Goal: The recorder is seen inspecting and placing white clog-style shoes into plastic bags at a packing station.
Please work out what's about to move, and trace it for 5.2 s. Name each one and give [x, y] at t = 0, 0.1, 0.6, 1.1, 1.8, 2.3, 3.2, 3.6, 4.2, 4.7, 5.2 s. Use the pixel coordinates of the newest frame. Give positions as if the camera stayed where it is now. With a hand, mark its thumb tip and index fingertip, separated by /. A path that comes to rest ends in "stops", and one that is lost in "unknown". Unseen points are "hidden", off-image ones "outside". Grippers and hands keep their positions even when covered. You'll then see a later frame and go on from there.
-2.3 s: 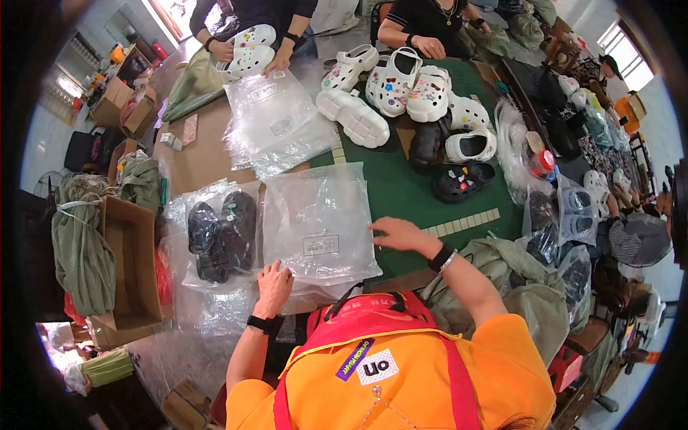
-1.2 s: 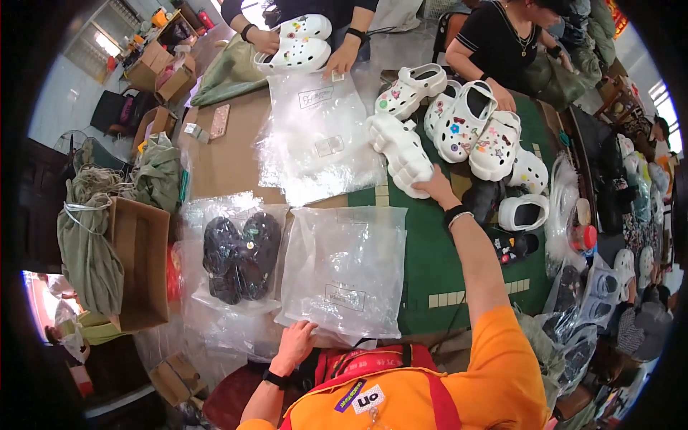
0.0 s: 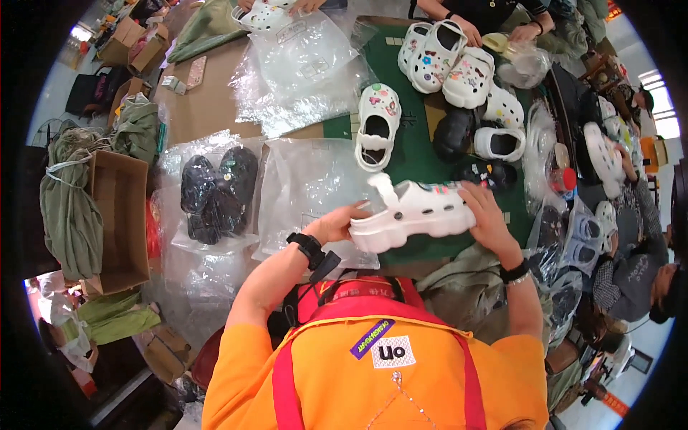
white platform clog with green and blue charms: [413, 214] [408, 203] [359, 164] [397, 178] [403, 248] [366, 168] [362, 162] [350, 169] stops
white platform clog with pink charms: [377, 126] [377, 126] [371, 101] [400, 113] [452, 149] [416, 196] [440, 175] [411, 185] [395, 171] stops
clear plastic shoe insert: [371, 202] [365, 199] [326, 176] [358, 186] [348, 227] [348, 179] [352, 180] [354, 180] [351, 182] [321, 194] [247, 161]
left hand: [371, 209]/[376, 201] [362, 209]/[366, 196] [323, 196]/[334, 187] [338, 204]/[345, 189] [334, 239]/[347, 217] [350, 197]/[358, 191] [327, 191]/[351, 194] [332, 210]/[336, 209] [350, 202]/[341, 202] [291, 200]/[292, 205] [234, 181]/[235, 178]
right hand: [476, 218]/[462, 191] [471, 205]/[456, 178] [385, 162]/[393, 146] [407, 160]/[410, 148] [458, 194]/[461, 183] [422, 228]/[427, 215] [440, 220]/[442, 210] [423, 220]/[428, 206] [406, 212]/[410, 204] [384, 221]/[383, 209] [398, 221]/[397, 212]

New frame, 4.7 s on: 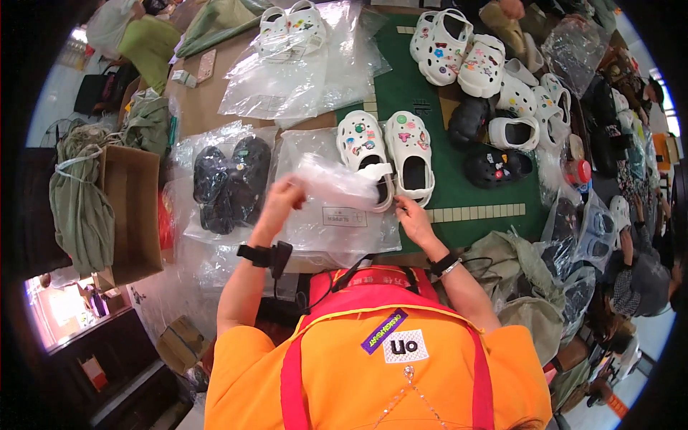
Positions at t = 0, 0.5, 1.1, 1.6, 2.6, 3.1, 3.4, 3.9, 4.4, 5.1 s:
white platform clog with green and blue charms: [364, 154] [364, 154] [364, 154] [366, 152] [358, 128] [194, 193] [215, 205] [247, 223] [264, 209] [244, 213]
white platform clog with pink charms: [410, 157] [414, 158] [409, 158] [411, 159] [400, 129] [223, 189] [247, 222] [289, 231] [313, 222] [300, 228]
translucent plastic bag with printed label: [331, 199] [331, 199] [331, 199] [331, 199] [331, 199] [337, 192] [334, 188] [340, 185] [355, 180] [349, 111]
clear plastic shoe insert: [337, 183] [263, 150] [276, 156] stops
left hand: [306, 189]/[308, 194] [249, 171]/[250, 168] [385, 213]/[385, 201] [391, 168]/[384, 173] [370, 153]/[371, 145] [215, 218]/[227, 201] [228, 266]/[235, 257] [268, 261]/[270, 252] [286, 245]/[290, 235] [268, 251]/[271, 234]
right hand: [400, 211]/[399, 198] [414, 211]/[413, 201] [426, 199]/[436, 190] [419, 204]/[430, 189] [396, 249]/[390, 228] [387, 237]/[383, 229] [371, 244]/[363, 234] [372, 224]/[372, 219] [414, 150]/[405, 148] [400, 147]/[400, 102]

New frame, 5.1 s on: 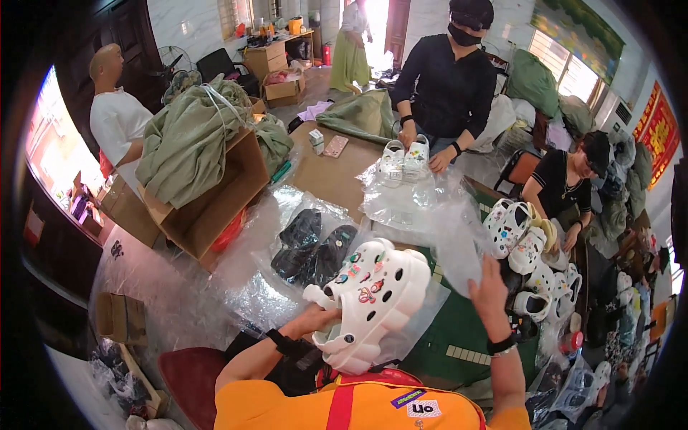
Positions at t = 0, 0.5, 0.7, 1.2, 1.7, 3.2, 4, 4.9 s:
white platform clog with green and blue charms: [353, 274] [402, 295] [397, 298] [378, 296] [368, 296] [372, 311] [384, 299] [388, 299]
white platform clog with pink charms: [378, 310] [402, 342] [399, 339] [391, 335] [397, 331] [398, 339] [408, 327] [411, 323]
translucent plastic bag with printed label: [462, 247] [428, 258] [429, 266] [431, 278] [431, 286] [426, 301] [418, 290] [415, 291]
left hand: [344, 313]/[348, 302] [380, 329]/[389, 322] [378, 325]/[384, 322] [371, 326]/[371, 316] [379, 326]/[375, 321] [390, 340]/[388, 339] [393, 326]/[386, 326] [372, 292]/[374, 286]
right hand: [474, 282]/[488, 254] [447, 310]/[455, 281] [450, 323]/[452, 295] [442, 328]/[437, 305] [418, 327]/[407, 305] [389, 296]/[389, 294] [417, 339]/[427, 323] [418, 340]/[427, 334]

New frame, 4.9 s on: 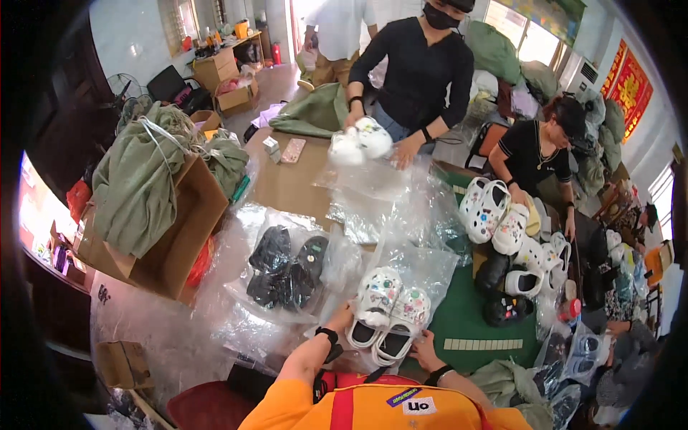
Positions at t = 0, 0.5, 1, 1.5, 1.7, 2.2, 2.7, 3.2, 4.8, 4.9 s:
white platform clog with green and blue charms: [374, 305] [400, 266] [411, 262] [415, 259] [419, 256] [405, 259] [390, 300] hidden [377, 286] [377, 287]
white platform clog with pink charms: [402, 325] [445, 270] [443, 274] [448, 271] [451, 268] [453, 271] [432, 301] hidden [420, 292] [420, 293]
translucent plastic bag with printed label: [400, 290] [414, 288] [428, 269] [433, 267] [435, 262] [431, 266] [413, 298] [407, 309] [400, 291] [400, 292]
left hand: [356, 301]/[357, 294] [367, 260]/[367, 249] [377, 228]/[380, 231] [377, 229]/[377, 224] [378, 222]/[378, 219] [370, 226]/[369, 225] [421, 273]/[421, 252] [447, 295]/[442, 287] [326, 285]/[324, 280] [330, 286]/[328, 279]
right hand: [412, 340]/[421, 331] [469, 278]/[463, 277] [491, 264]/[489, 263] [498, 264]/[495, 262] [497, 266]/[493, 257] [499, 263]/[494, 262] [469, 282]/[463, 279] [459, 291]/[455, 288] [475, 273]/[472, 272] [475, 273]/[472, 273]

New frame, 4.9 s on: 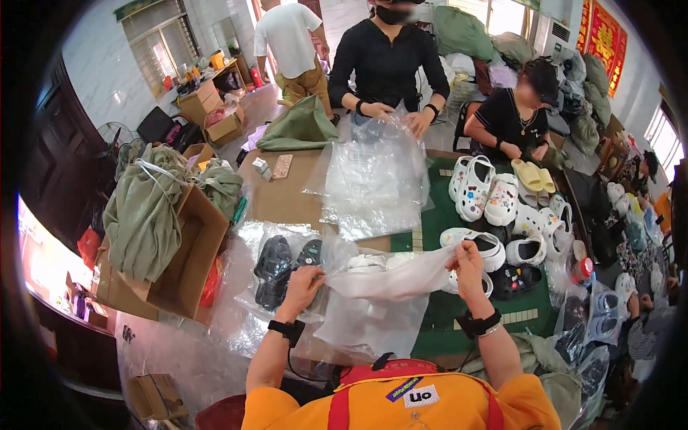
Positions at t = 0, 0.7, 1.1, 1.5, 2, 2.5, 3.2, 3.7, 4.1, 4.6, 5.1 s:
white platform clog with green and blue charms: [367, 274] [395, 274] [409, 254] [415, 262] [461, 293] [531, 306] [495, 333] [535, 318] [581, 303] [618, 298] [620, 288]
white platform clog with pink charms: [409, 274] [428, 272] [442, 253] [433, 278] [482, 304] [557, 326] [519, 350] [566, 329] [598, 326] [629, 311] [630, 297]
translucent plastic bag with printed label: [389, 276] [410, 274] [421, 255] [424, 273] [470, 301] [547, 329] [509, 350] [550, 333] [585, 323] [621, 315] [622, 299]
left hand: [325, 280]/[323, 274] [399, 264]/[391, 263] [413, 249]/[410, 247] [389, 298]/[386, 293] [417, 300]/[418, 294] [509, 335]/[519, 332] [476, 376]/[480, 373] [438, 307]/[438, 307] [402, 307]/[403, 309] [392, 310]/[392, 311] [401, 317]/[399, 318]
right hand: [459, 247]/[457, 247] [463, 265]/[460, 265] [458, 271]/[439, 272] [438, 290]/[423, 290] [441, 343]/[428, 324] [505, 355]/[487, 345] [478, 369]/[467, 366] [544, 355]/[534, 348] [582, 339]/[574, 330] [622, 326]/[617, 318] [618, 314]/[612, 309]

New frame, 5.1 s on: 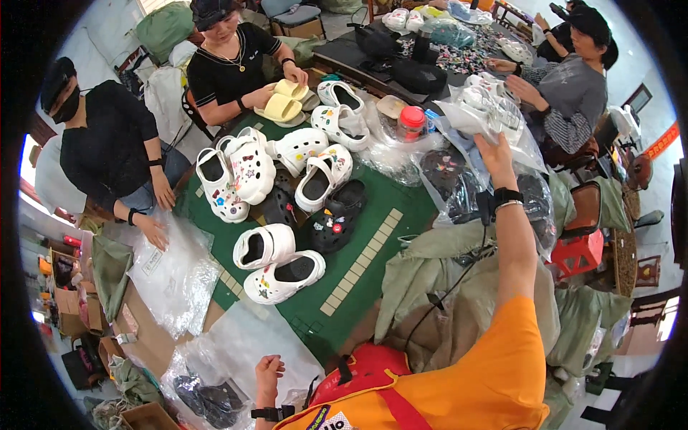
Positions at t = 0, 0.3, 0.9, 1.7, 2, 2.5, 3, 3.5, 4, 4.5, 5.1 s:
white platform clog with pink charms: [499, 107] [493, 104] [481, 101] [509, 126] stops
white clog with black insole and yellow charms: [264, 246] [264, 246] [264, 246] [264, 247] [270, 238] [284, 256] [319, 272] [310, 288] stops
white clog with black insole and dark charm: [284, 277] [284, 277] [284, 277] [284, 277] [284, 277] [277, 293] [284, 323] [275, 339] stops
translucent plastic bag with barcode sticker: [261, 349] [261, 349] [261, 349] [261, 349] [261, 349] [261, 349] [261, 349] [262, 352] [237, 383] [227, 356] [253, 362]
left hand: [276, 359]/[279, 358] [286, 363]/[288, 362] [287, 357]/[290, 358] [300, 324]/[302, 322] [304, 295]/[295, 299] [299, 288]/[285, 301] [309, 327]/[293, 314] [263, 392]/[260, 394] [225, 363]/[232, 357] [278, 358]/[254, 350] [266, 352]/[266, 352]
right hand: [500, 132]/[486, 130] [495, 136]/[481, 132] [493, 132]/[483, 134] [286, 242]/[290, 219] [310, 241]/[314, 222] [330, 262]/[325, 269] [360, 283]/[356, 289] [367, 279]/[376, 255] [282, 379]/[259, 354] [260, 310]/[250, 312] [286, 322]/[277, 308]

